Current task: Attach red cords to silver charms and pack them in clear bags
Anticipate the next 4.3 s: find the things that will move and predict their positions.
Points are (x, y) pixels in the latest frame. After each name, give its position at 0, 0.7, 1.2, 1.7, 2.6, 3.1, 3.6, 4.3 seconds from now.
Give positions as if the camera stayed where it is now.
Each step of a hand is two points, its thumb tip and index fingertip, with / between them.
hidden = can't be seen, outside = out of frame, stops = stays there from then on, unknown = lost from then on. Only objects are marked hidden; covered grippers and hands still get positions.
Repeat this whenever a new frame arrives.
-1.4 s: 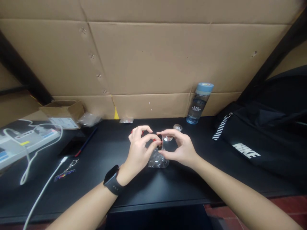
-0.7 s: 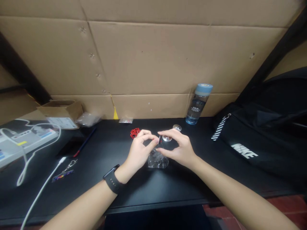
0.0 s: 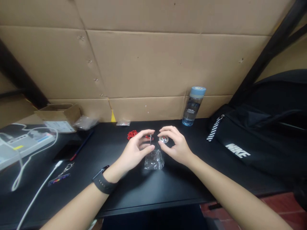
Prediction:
round silver charm: (151, 139) (155, 144) (153, 142) (164, 134) (151, 142) (158, 141) (156, 143) (160, 131)
round silver charm with red cord: (164, 139) (164, 139) (164, 139) (164, 139) (164, 140) (164, 140) (164, 140) (162, 129)
short red cord: (148, 137) (151, 144) (158, 141) (167, 135) (150, 139) (153, 139) (155, 140) hidden
left hand: (155, 147)/(154, 133) (158, 152)/(159, 139) (157, 150)/(157, 138) (148, 139)/(152, 135) (148, 137)/(150, 137) (155, 136)/(160, 139) (156, 140)/(157, 142) (160, 129)/(160, 130)
right hand: (161, 142)/(158, 137) (160, 143)/(158, 144) (164, 141)/(163, 141) (170, 132)/(170, 133) (165, 139)/(162, 137) (167, 140)/(166, 140) (165, 139)/(165, 141) (164, 132)/(164, 134)

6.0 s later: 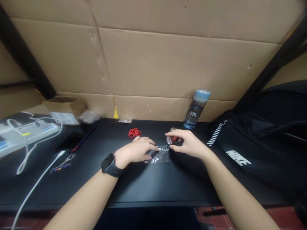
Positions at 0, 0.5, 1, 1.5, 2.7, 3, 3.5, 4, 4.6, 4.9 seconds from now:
round silver charm: (169, 140) (164, 152) (158, 152) (158, 152) (146, 151) (147, 153) (149, 155) (150, 153) hidden hidden
round silver charm with red cord: (170, 140) (165, 152) (159, 152) (159, 152) (147, 151) (148, 153) (150, 155) (151, 154) hidden hidden
small clear plastic bag: (159, 155) (156, 155) (154, 155) (154, 154) (152, 150) (151, 149) (150, 152) stops
left hand: (150, 158)/(159, 152) (148, 157)/(157, 150) (148, 157)/(156, 151) (148, 158)/(156, 151) (146, 158)/(155, 143) (147, 148)/(150, 137) (145, 147)/(150, 130) (144, 146)/(151, 135) (141, 150)/(150, 157) (149, 160)/(149, 153)
right hand: (171, 146)/(165, 137) (167, 157)/(162, 154) (161, 159)/(157, 149) (164, 156)/(160, 146) (158, 145)/(157, 140) (167, 138)/(166, 132) (156, 149)/(157, 148) (159, 146)/(159, 146) (156, 155)/(155, 152) (155, 161)/(155, 150)

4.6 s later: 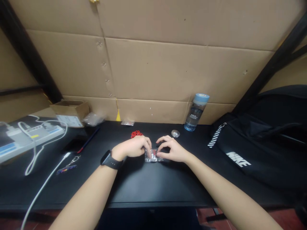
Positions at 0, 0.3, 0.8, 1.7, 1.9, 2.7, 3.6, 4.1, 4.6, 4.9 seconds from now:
small clear plastic bag: (153, 155) (154, 154) (161, 149) (126, 116) (129, 119) stops
small clear plastic bag: hidden hidden hidden hidden hidden hidden hidden hidden (94, 110) (130, 119)
small clear plastic bag: hidden hidden hidden hidden hidden hidden hidden hidden (93, 110) (131, 120)
left hand: (144, 152)/(153, 159) (152, 162)/(151, 154) (156, 158)/(159, 145) (127, 118)/(120, 114) (126, 121)/(121, 117) (111, 119)/(113, 116) (81, 109)/(78, 107) (89, 114)/(88, 114) (94, 109)/(94, 109) (130, 121)/(127, 122)
right hand: (159, 156)/(158, 154) (158, 162)/(158, 152) (165, 154)/(160, 144) (171, 145)/(167, 135) (171, 144)/(168, 137) (173, 140)/(171, 137) (174, 137)/(173, 134) (173, 138)/(172, 135) (172, 138)/(171, 136) (169, 139)/(166, 132)

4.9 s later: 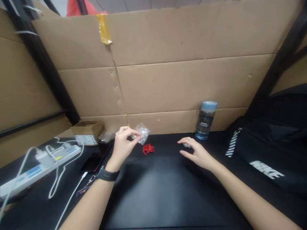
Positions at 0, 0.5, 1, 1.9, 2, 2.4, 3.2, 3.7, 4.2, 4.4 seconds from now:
small clear plastic bag: (141, 134) (162, 144) (187, 181) stops
small clear plastic bag: (142, 134) (170, 151) (183, 132) (127, 125) (112, 127) (109, 135) hidden hidden hidden hidden
left hand: (142, 135)/(139, 137) (163, 150)/(158, 151) (180, 191)/(181, 185) (124, 129)/(126, 127) (109, 127)/(110, 124) (105, 138)/(107, 132) (150, 149)/(155, 145) (148, 149)/(153, 147) (140, 154)/(146, 152) (142, 154)/(146, 154)
right hand: (182, 151)/(179, 144) (178, 154)/(179, 155) (190, 139)/(190, 141) (183, 147)/(182, 139) (184, 147)/(183, 138) (183, 149)/(182, 137) (191, 150)/(185, 141) (192, 148)/(189, 144) (191, 148)/(190, 141) (192, 147)/(190, 137)

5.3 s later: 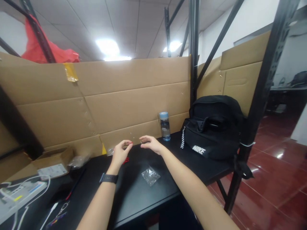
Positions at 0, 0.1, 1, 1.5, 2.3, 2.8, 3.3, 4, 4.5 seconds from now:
round silver charm: (141, 142) (141, 142) (137, 151) (136, 153) (136, 155) (137, 153) stops
short red cord: (130, 144) (132, 144) (136, 151) hidden hidden hidden (137, 151) (135, 153) (136, 154)
left hand: (132, 145)/(132, 145) (133, 146)/(133, 145) (136, 152)/(137, 152) (137, 153)/(138, 153) (136, 156)/(137, 157) (136, 155)/(138, 155) (138, 156)/(136, 143) (139, 156)/(137, 148) (139, 157)/(138, 148)
right hand: (141, 148)/(140, 141) (141, 148)/(140, 140) (139, 158)/(138, 147) (138, 159)/(137, 149) (138, 162)/(135, 149) (137, 159)/(137, 149) (138, 150)/(139, 146) (139, 153)/(138, 151) (139, 153)/(139, 153)

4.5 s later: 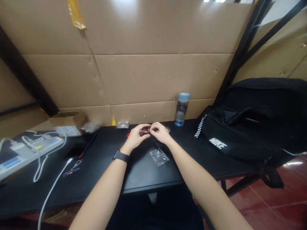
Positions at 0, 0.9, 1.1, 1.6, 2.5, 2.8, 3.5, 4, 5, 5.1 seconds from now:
round silver charm: (149, 130) (147, 129) (149, 131) (153, 136) (153, 132) stops
round silver charm: (168, 130) (168, 130) (168, 130) (168, 130) (168, 130) (166, 129) (165, 128) (157, 126) stops
short red cord: (146, 132) (150, 129) (152, 130) (153, 133) (153, 130) stops
left hand: (150, 135)/(150, 126) (149, 134)/(148, 126) (150, 135)/(150, 129) (152, 140)/(156, 135) (153, 139)/(156, 133) (153, 140)/(156, 134) (130, 127)/(133, 128) (132, 139)/(133, 136) (146, 129)/(147, 128) (148, 130)/(149, 130)
right hand: (150, 131)/(150, 132) (153, 130)/(154, 131) (154, 129)/(154, 131) (155, 131)/(155, 132) (171, 128)/(169, 125) (165, 130)/(165, 128) (167, 130)/(165, 126) (159, 131)/(158, 123) (156, 131)/(155, 122) (156, 131)/(155, 122)

